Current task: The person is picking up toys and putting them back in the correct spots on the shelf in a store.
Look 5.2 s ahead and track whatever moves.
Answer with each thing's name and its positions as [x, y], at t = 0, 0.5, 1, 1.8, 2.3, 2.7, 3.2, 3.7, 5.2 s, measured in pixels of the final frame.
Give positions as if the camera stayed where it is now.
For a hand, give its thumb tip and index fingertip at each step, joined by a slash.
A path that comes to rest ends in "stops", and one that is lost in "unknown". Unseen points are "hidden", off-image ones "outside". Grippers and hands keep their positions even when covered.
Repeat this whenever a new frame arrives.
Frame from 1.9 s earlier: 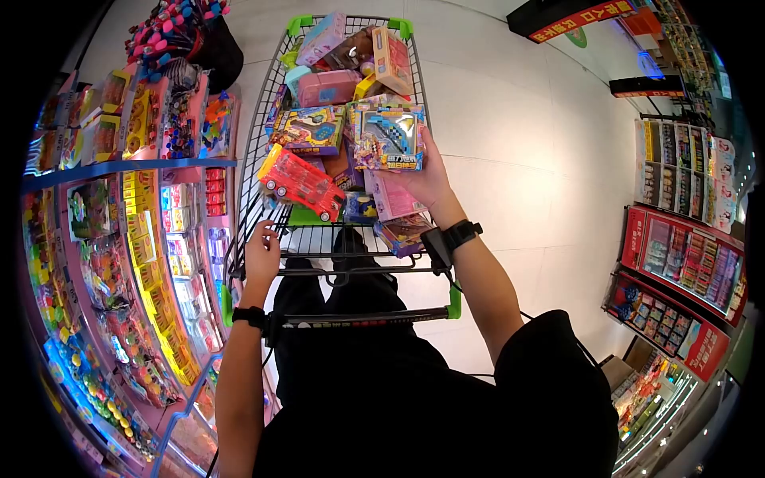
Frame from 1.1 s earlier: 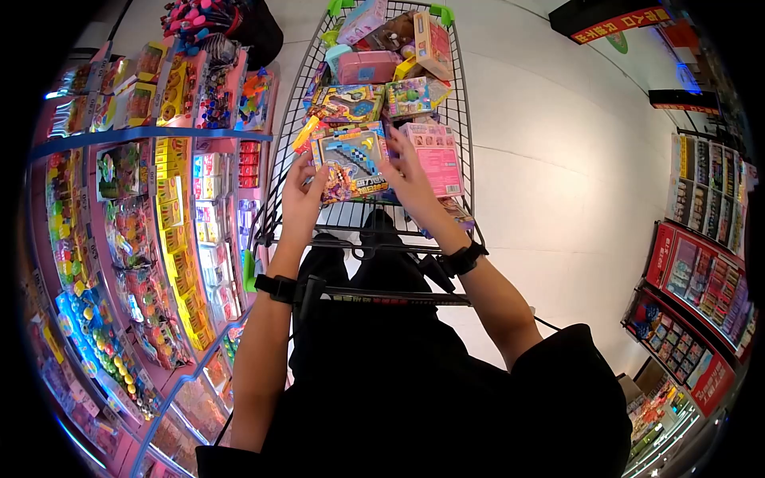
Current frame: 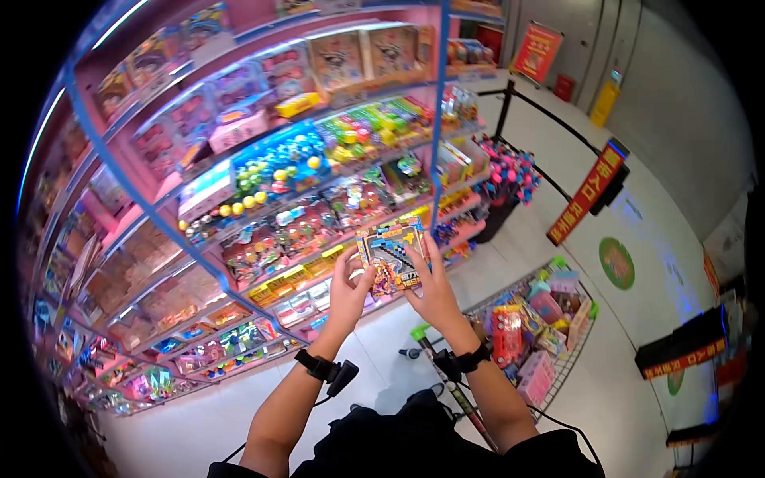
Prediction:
toy box with blue pixel weapon: [396, 257] [170, 233] [100, 208] [111, 164] [268, 4] outside [208, 14] [208, 33] [210, 29]
left hand: [372, 268]/[358, 248] [148, 265]/[147, 242] [80, 217]/[80, 201] [92, 163]/[95, 147] [165, 76]/[161, 64] [173, 72]/[168, 64] [172, 72]/[167, 66] [172, 72]/[167, 65] [164, 67]/[164, 68]
right hand: [403, 290]/[405, 249] [184, 273]/[165, 225] [100, 234]/[110, 226] [120, 146]/[104, 181] [260, 13]/[278, 12] outside [207, 18]/[228, 3] [207, 30]/[222, 7] [208, 25]/[218, 8]

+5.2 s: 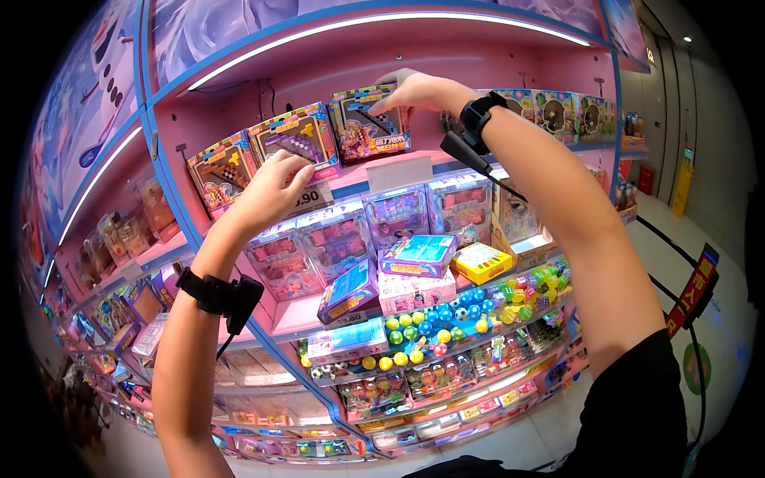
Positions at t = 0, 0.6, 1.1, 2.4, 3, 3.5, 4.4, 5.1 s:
toy box with brown pixel weapon: [348, 290] [348, 290] [348, 290] [348, 290] [348, 290] [348, 290] [348, 290] [312, 324]
left hand: [311, 170]/[306, 167] [318, 172]/[308, 169] [316, 172]/[309, 169] [319, 165]/[305, 170] [342, 155]/[330, 147] [438, 296]/[445, 284] [305, 425]/[307, 410] [262, 369]/[259, 335]
right hand: [371, 117]/[374, 92] [364, 119]/[370, 98] [374, 118]/[378, 96] [366, 111]/[366, 83] [471, 85]/[469, 70] [564, 287]/[560, 273] [398, 374]/[388, 354] [310, 343]/[314, 329]

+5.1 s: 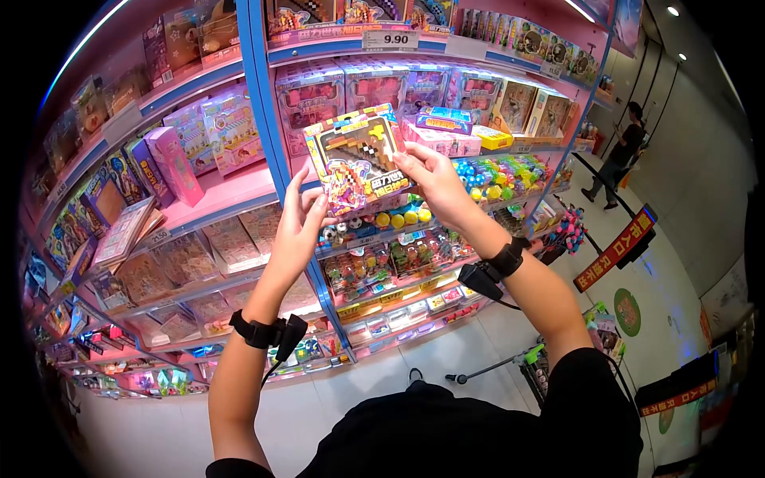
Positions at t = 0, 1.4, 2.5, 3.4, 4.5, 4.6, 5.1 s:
toy box with brown pixel weapon: [360, 161] [545, 34] [448, 19] [448, 19] [448, 19] [448, 19] [459, 12]
toy box with brown pixel weapon: [445, 119] [445, 119] [445, 119] [443, 118] [547, 27] [541, 21] [515, 9]
left hand: [323, 199]/[307, 169] outside [475, 32]/[490, 24] [445, 150]/[455, 129] [532, 11]/outside outside [451, 3]/outside
right hand: [397, 158]/[388, 152] [559, 52]/[585, 28] [526, 83]/[526, 72] [475, 129]/[460, 111] [542, 26]/[546, 3] [538, 17]/outside [512, 5]/outside

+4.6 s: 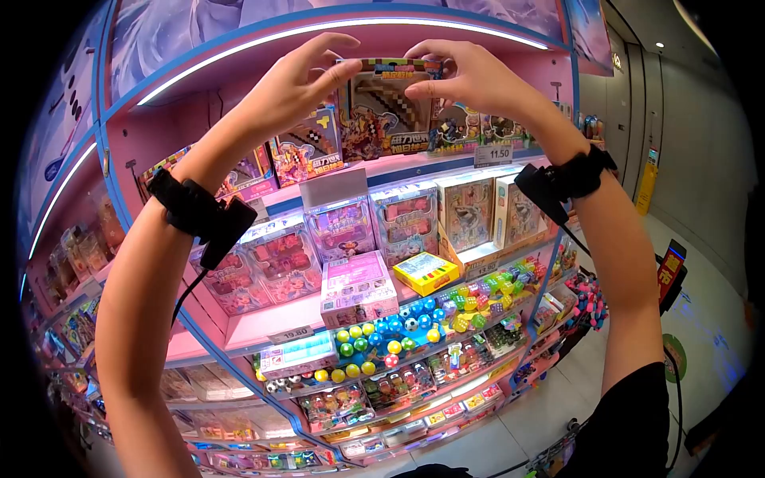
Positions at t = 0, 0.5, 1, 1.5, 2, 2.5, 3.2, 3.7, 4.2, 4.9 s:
toy box with brown pixel weapon: [306, 146] [308, 142] [310, 141] [327, 135] [327, 135] [327, 135] [327, 135] [327, 135] [327, 135] hidden
toy box with brown pixel weapon: [387, 110] [382, 96] [381, 125] [385, 124] [412, 118] [412, 118] [412, 118] [412, 118] [412, 118] hidden
left hand: [354, 63]/[357, 49] [313, 124]/[300, 105] [300, 116]/[303, 102] [311, 117]/[299, 96] [366, 99]/[364, 75] [451, 111]/[445, 86] [460, 118]/[460, 89] [469, 130]/[487, 121] [484, 125]/[502, 90] [379, 393]/[378, 382]
right hand: [406, 94]/[410, 58] [396, 85]/[399, 58] [388, 114]/[393, 88] [391, 103]/[385, 84] [462, 114]/[449, 81] [474, 115]/[454, 86] [504, 121]/[510, 89] [532, 135]/[542, 118] [508, 138]/[507, 133] [443, 363]/[441, 352]

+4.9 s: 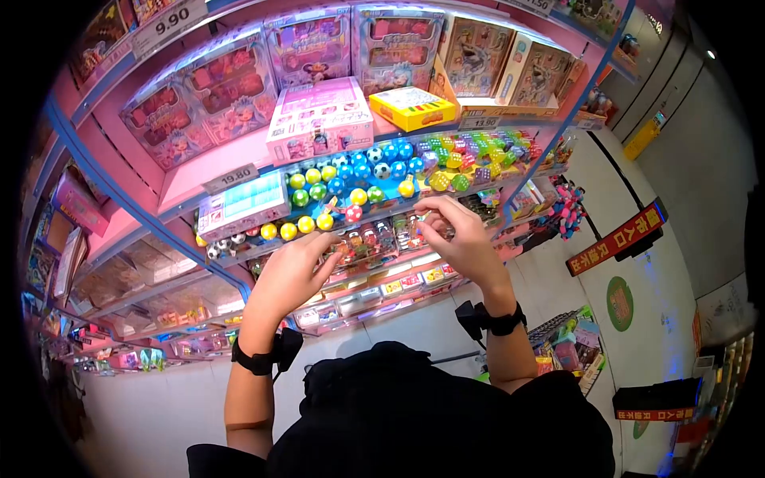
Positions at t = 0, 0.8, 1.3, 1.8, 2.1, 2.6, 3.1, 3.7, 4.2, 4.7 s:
small yellow box: [412, 108] [403, 104] [431, 258] [393, 280] [361, 317] [349, 379] [358, 354] [355, 336] [349, 261] [343, 256]
left hand: [337, 257]/[336, 242] [327, 277]/[325, 256] [406, 264]/[405, 225] [377, 288]/[373, 261] [347, 326]/[345, 305] [337, 379]/[336, 365] [354, 352]/[352, 351] [355, 343]/[350, 336] [347, 314]/[348, 299] [346, 312]/[348, 297]
right hand: [422, 225]/[422, 210] [427, 126]/[423, 96] [464, 264]/[457, 254] [431, 277]/[426, 263] [393, 316]/[392, 306] [366, 377]/[363, 376] [375, 351]/[375, 349] [370, 334]/[378, 331] [350, 294]/[373, 281] [352, 290]/[364, 278]

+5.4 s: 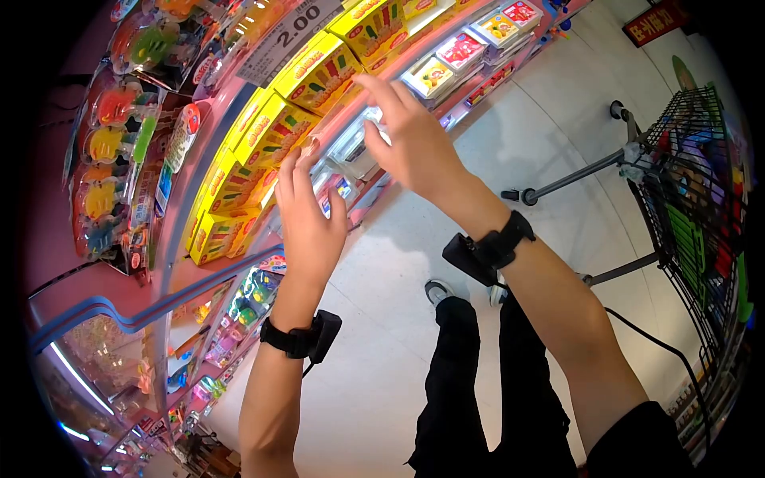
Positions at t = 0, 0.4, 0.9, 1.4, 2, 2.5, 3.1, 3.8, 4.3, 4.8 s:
left hand: [331, 191]/[315, 155] [308, 108]/[296, 53] [342, 211]/[331, 166] [322, 184]/[291, 154] [348, 177]/[323, 136] [414, 89]/[404, 42] [372, 177]/[355, 146] [339, 275]/[322, 252] [302, 473]/[278, 452] outside
right hand: [368, 128]/[361, 86] [367, 191]/[364, 179] [392, 189]/[389, 161] [347, 152]/[326, 114] [406, 78]/[395, 43] [463, 43]/[465, 3] [481, 39]/[476, 5] [394, 284]/[375, 250] [400, 467]/[387, 434] outside

